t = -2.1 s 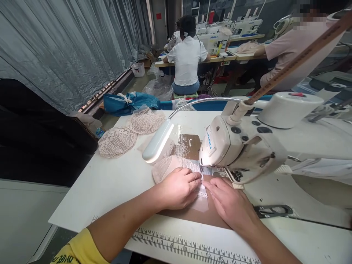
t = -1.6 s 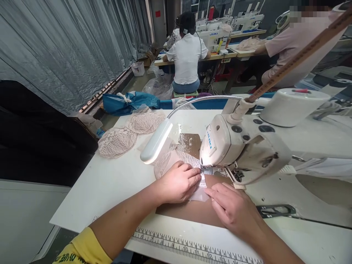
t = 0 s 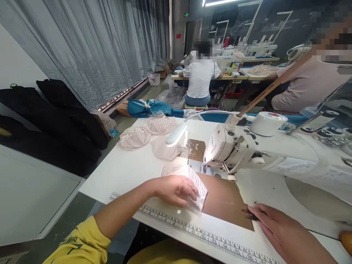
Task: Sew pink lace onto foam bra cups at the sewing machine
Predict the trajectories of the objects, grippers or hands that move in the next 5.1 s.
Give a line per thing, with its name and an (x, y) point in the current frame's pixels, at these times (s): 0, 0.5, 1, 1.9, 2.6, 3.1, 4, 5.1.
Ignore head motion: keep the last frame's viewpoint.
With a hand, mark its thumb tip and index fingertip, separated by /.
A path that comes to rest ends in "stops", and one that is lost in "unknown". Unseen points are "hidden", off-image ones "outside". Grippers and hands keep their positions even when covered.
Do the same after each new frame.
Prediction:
foam bra cup with pink lace: (188, 188) (184, 192) (182, 196) (182, 193) (183, 199) (184, 198) (191, 198) (190, 202)
black metal thread snips: (254, 215) (259, 209) (237, 199) (196, 179) (202, 185) (203, 180) (207, 183) (209, 180)
left hand: (189, 202)/(196, 200) (188, 176)/(188, 169) (194, 180)/(191, 183) (196, 185)/(185, 188) (193, 187)/(194, 188) (196, 189)/(196, 190) (190, 189)/(184, 187) (198, 188)/(193, 189)
right hand: (260, 223)/(247, 212) (262, 218)/(248, 202) (205, 181)/(199, 174) (195, 181)/(195, 185) (198, 188)/(196, 187) (198, 184)/(197, 180) (199, 183)/(199, 188) (204, 179)/(203, 182)

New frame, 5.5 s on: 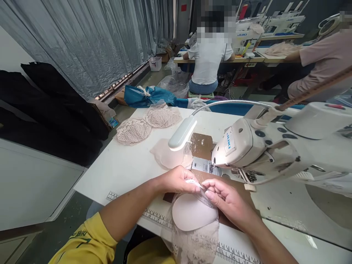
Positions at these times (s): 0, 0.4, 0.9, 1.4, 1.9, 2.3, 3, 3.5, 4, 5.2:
foam bra cup with pink lace: (195, 216) (197, 217) (193, 217) (218, 238) stops
foam bra cup with pink lace: (171, 155) (171, 155) (175, 155) (176, 190) (173, 200) (175, 203) (177, 205) (175, 201) (179, 201) (180, 206)
black metal thread snips: (206, 188) (205, 187) (190, 214) (213, 185) (207, 183) (203, 178) hidden hidden (200, 176) (197, 182)
left hand: (203, 193)/(198, 192) (204, 193)/(198, 192) (185, 159)/(185, 145) (194, 173)/(190, 175) (195, 185)/(193, 176) (196, 186)/(194, 186) (198, 188)/(197, 189) (184, 181)/(183, 179) (195, 184)/(195, 184) (196, 188)/(189, 189)
right hand: (206, 190)/(201, 188) (205, 188)/(201, 190) (206, 213)/(194, 212) (201, 187)/(199, 176) (198, 181)/(197, 187) (205, 183)/(198, 176) (199, 183)/(195, 175) unknown

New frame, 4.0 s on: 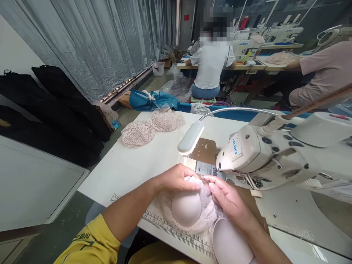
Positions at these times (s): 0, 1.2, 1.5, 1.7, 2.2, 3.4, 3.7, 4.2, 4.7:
foam bra cup with pink lace: (186, 205) (187, 211) (187, 212) (187, 212) (194, 210) (196, 203) (207, 199) (204, 192) (201, 177)
black metal thread snips: (206, 180) (202, 187) (203, 188) (203, 188) (218, 194) (222, 195) (237, 199) (221, 198) (218, 194)
left hand: (201, 188)/(201, 188) (202, 193)/(194, 194) (203, 194)/(199, 194) (204, 194)/(199, 195) (197, 190)/(197, 188) (199, 179)/(201, 178) (203, 208)/(206, 198) (212, 193)/(211, 184) (208, 182)/(215, 172)
right hand: (210, 184)/(202, 179) (205, 190)/(201, 190) (205, 189)/(201, 192) (205, 189)/(204, 193) (208, 190)/(210, 195) (217, 194)/(215, 194) (228, 196)/(245, 210) (229, 200)/(214, 186) (230, 197)/(216, 182)

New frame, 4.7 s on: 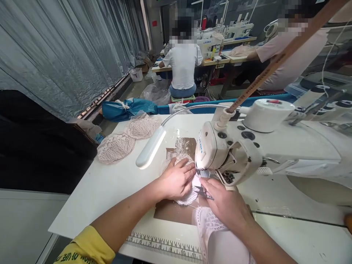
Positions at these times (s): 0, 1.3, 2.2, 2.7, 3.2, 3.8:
foam bra cup with pink lace: (220, 240) (220, 240) (220, 240) (183, 224) (150, 210) (136, 130)
foam bra cup with pink lace: (184, 180) (182, 174) (183, 172) (181, 177) (132, 178) (116, 146)
black metal thread snips: (203, 192) (202, 194) (202, 194) (186, 189) (166, 183) hidden
left hand: (191, 183)/(197, 171) (189, 179)/(195, 171) (190, 180)/(195, 176) (178, 169)/(181, 161) (123, 174)/(124, 173) (125, 159)/(119, 143)

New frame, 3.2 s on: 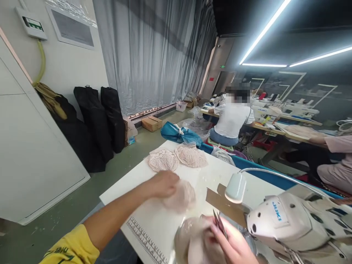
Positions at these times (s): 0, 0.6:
foam bra cup with pink lace: (194, 242) (190, 155)
foam bra cup with pink lace: (180, 197) (166, 159)
left hand: (173, 188)/(174, 188) (168, 173)/(169, 158)
right hand: (214, 225)/(205, 227) (198, 193)/(192, 184)

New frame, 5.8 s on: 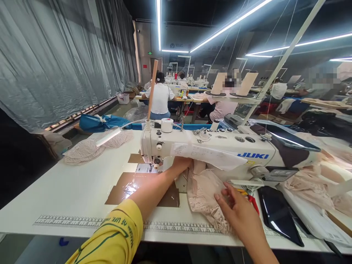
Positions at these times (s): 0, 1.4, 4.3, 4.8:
pink lace and mesh piece: hidden (99, 233) (51, 189) (38, 195)
pink lace and mesh piece: (212, 202) (212, 202) hidden (167, 243)
left hand: (193, 153)/(193, 150) (89, 227)/(105, 236) (55, 203)/(65, 192) outside/(107, 252)
right hand: (217, 194)/(221, 185) (209, 204)/(211, 201) unknown

